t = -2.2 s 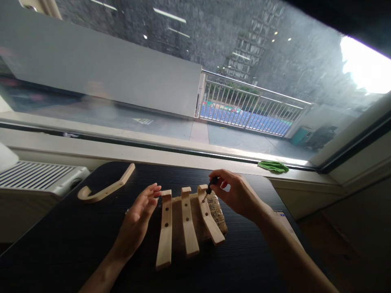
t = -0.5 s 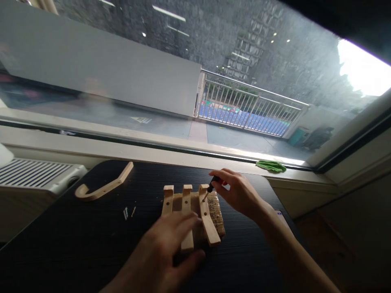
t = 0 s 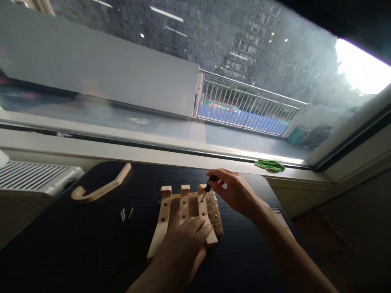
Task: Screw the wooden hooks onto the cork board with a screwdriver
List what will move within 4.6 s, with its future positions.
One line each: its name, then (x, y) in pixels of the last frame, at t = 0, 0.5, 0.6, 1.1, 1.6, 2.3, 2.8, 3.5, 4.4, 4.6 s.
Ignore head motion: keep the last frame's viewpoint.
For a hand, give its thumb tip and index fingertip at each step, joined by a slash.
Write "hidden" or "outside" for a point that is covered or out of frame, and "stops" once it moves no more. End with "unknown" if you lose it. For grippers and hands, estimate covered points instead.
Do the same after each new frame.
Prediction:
small black and red screwdriver: (209, 185) (207, 184) (208, 184) (209, 185) (210, 183) (210, 182) (209, 178) stops
left hand: (202, 242)/(219, 230) (203, 244)/(218, 230) (203, 243)/(218, 230) (207, 196)/(205, 187) (212, 188)/(209, 187) (213, 188)/(211, 188) (211, 185)/(213, 175) (213, 178)/(211, 170) stops
right hand: (213, 184)/(206, 175) (212, 183)/(206, 174) (213, 183)/(206, 174) (215, 181)/(207, 175) (217, 180)/(207, 177) (215, 179)/(208, 178) (212, 196)/(210, 190) (219, 192)/(215, 187) (206, 193)/(202, 186) (206, 192)/(202, 189)

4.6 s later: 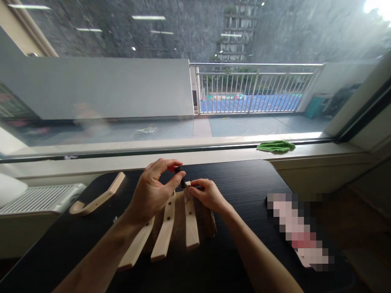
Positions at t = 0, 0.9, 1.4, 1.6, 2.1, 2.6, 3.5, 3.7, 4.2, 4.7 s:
right hand: (191, 189)/(188, 187) (191, 189)/(189, 188) (191, 189)/(189, 188) (191, 189)/(189, 187) (192, 189)/(188, 188) (191, 189)/(189, 188) (192, 189)/(189, 187) (195, 190)/(192, 186) (204, 194)/(201, 186) (204, 194)/(201, 189)

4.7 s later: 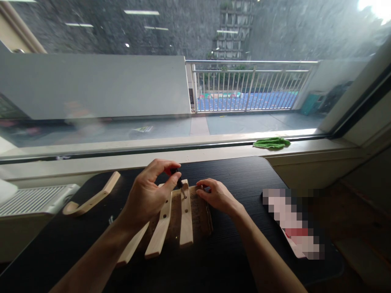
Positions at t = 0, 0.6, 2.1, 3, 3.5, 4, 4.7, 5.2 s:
left hand: (180, 176)/(181, 167) (181, 176)/(180, 167) (183, 177)/(184, 170) (181, 176)/(183, 168) (182, 176)/(181, 167) (183, 176)/(183, 167) (178, 177)/(178, 163) (183, 190)/(187, 183)
right hand: (199, 191)/(196, 186) (198, 190)/(187, 178) (197, 193)/(185, 181) (198, 193)/(185, 180) (198, 193)/(185, 180) (198, 193)/(185, 180) (185, 172)/(170, 170) (180, 176)/(174, 181)

